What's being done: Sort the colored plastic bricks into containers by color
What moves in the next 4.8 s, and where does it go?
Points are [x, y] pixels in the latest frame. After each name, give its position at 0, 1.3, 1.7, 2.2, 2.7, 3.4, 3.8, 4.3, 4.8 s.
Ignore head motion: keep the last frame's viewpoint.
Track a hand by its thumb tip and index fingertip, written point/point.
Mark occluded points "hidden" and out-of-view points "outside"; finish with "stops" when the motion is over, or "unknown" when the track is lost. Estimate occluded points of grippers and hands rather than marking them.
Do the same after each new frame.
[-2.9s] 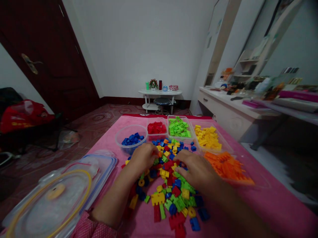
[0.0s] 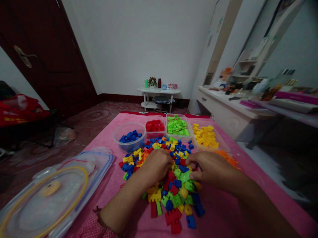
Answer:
bunch of green bricks: [185, 176] [192, 152] [181, 147] [182, 152] [178, 132] hidden hidden hidden hidden
left hand: [169, 165]/[174, 168] [183, 187]/[184, 180] [177, 152]/[171, 152] [171, 153]/[172, 157] [167, 153]/[169, 154] [180, 183]/[183, 177] [170, 181]/[173, 182] [167, 173]/[172, 169] [166, 172]/[168, 167]
right hand: [193, 174]/[190, 169] [189, 152]/[186, 148] [184, 149]/[179, 137] [177, 154]/[174, 155] [175, 138]/[173, 131] [191, 165]/[186, 166] [192, 183]/[185, 174] [181, 187]/[175, 173] [181, 189]/[172, 179]

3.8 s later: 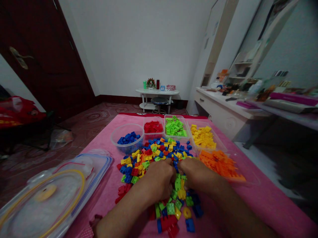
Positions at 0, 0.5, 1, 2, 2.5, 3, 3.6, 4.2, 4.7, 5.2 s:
bunch of green bricks: hidden hidden [162, 167] [168, 153] [177, 150] hidden hidden hidden hidden hidden
left hand: [168, 183]/[171, 184] [165, 174]/[170, 170] [164, 174]/[166, 169] [171, 151]/[174, 152] [178, 142]/[183, 141] unknown
right hand: [190, 184]/[183, 175] [179, 188]/[173, 174] [179, 191]/[170, 181] [174, 154]/[170, 140] [190, 138]/[188, 133] [204, 131]/[200, 130] [202, 133]/[197, 132] [187, 142]/[183, 143] [186, 168]/[179, 166] [170, 164]/[163, 163]

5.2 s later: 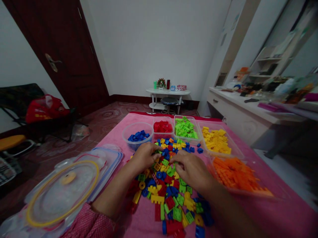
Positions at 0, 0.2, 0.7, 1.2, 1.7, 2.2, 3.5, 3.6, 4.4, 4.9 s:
bunch of green bricks: [170, 170] [171, 171] [172, 157] [174, 154] [182, 124] hidden hidden hidden hidden hidden
left hand: [160, 154]/[164, 150] [163, 150]/[165, 147] [173, 151]/[174, 145] [166, 144]/[167, 140] [156, 143]/[160, 140] [155, 142]/[158, 140] [147, 136]/[151, 135] [149, 138]/[152, 137] [157, 158]/[160, 155] [154, 158]/[161, 156]
right hand: [179, 165]/[172, 163] [175, 174]/[170, 171] [175, 159]/[169, 147] [173, 157]/[171, 147] [178, 128]/[179, 122] [161, 169]/[157, 163] [136, 182]/[138, 175] [143, 180]/[145, 176] [182, 167]/[179, 160] [192, 180]/[186, 173]

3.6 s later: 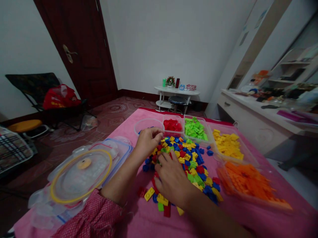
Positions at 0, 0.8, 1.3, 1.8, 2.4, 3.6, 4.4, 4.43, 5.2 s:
bunch of green bricks: hidden [171, 149] [171, 150] [171, 150] [181, 154] [179, 158] [178, 155] stops
left hand: [162, 134]/[165, 134] [167, 156]/[170, 153] [164, 155]/[171, 154] [164, 156]/[169, 153] [185, 150]/[181, 149] [186, 149]/[190, 154] [186, 148]/[186, 152] [186, 148]/[186, 152] [182, 143]/[186, 149]
right hand: [154, 175]/[155, 171] [193, 167]/[189, 160] [203, 181]/[196, 174] [200, 178]/[194, 175] [189, 154]/[188, 155] [188, 157]/[183, 154] [193, 151]/[191, 150] [195, 150]/[193, 150] [234, 139]/[237, 132]

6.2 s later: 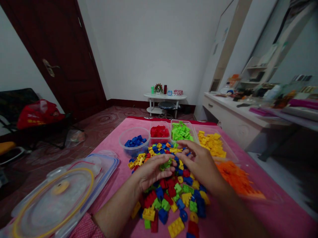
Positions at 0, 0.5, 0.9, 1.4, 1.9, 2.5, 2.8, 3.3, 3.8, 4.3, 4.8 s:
bunch of green bricks: [166, 164] [184, 126] hidden hidden hidden hidden hidden hidden hidden hidden hidden
bunch of red bricks: hidden hidden hidden hidden hidden hidden [164, 181] [170, 173] [171, 167] [160, 134] hidden
left hand: [170, 158]/[174, 156] [189, 120]/[187, 118] [184, 158]/[185, 156] [211, 237]/[210, 219] [177, 177]/[181, 174] [152, 161]/[157, 157] [153, 173]/[154, 171] [156, 176]/[154, 176] [164, 159]/[162, 176] [148, 150]/[146, 163] [148, 149]/[147, 161]
right hand: [180, 153]/[177, 144] [209, 137]/[206, 132] [189, 148]/[184, 148] [187, 148]/[183, 148] [184, 150]/[180, 150] [188, 175]/[183, 173] [165, 183]/[160, 180] [168, 176]/[165, 175] [162, 168]/[157, 160] [155, 137]/[156, 138] [158, 149]/[156, 148]

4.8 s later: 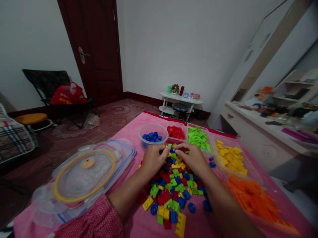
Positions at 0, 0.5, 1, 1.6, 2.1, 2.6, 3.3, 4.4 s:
bunch of red bricks: hidden hidden hidden [183, 161] [176, 158] [175, 145] hidden hidden
left hand: [170, 148]/[166, 158] [158, 176]/[166, 179] [173, 169]/[167, 170] [180, 158]/[180, 160] [175, 151]/[184, 155] [172, 138]/[175, 137] [179, 153]/[182, 151] [169, 148]/[168, 154]
right hand: [178, 150]/[175, 148] [192, 170]/[187, 166] [190, 171]/[186, 166] [190, 164]/[189, 162] [185, 158]/[183, 150] [207, 144]/[205, 142] [189, 159]/[183, 146] [184, 170]/[180, 167]

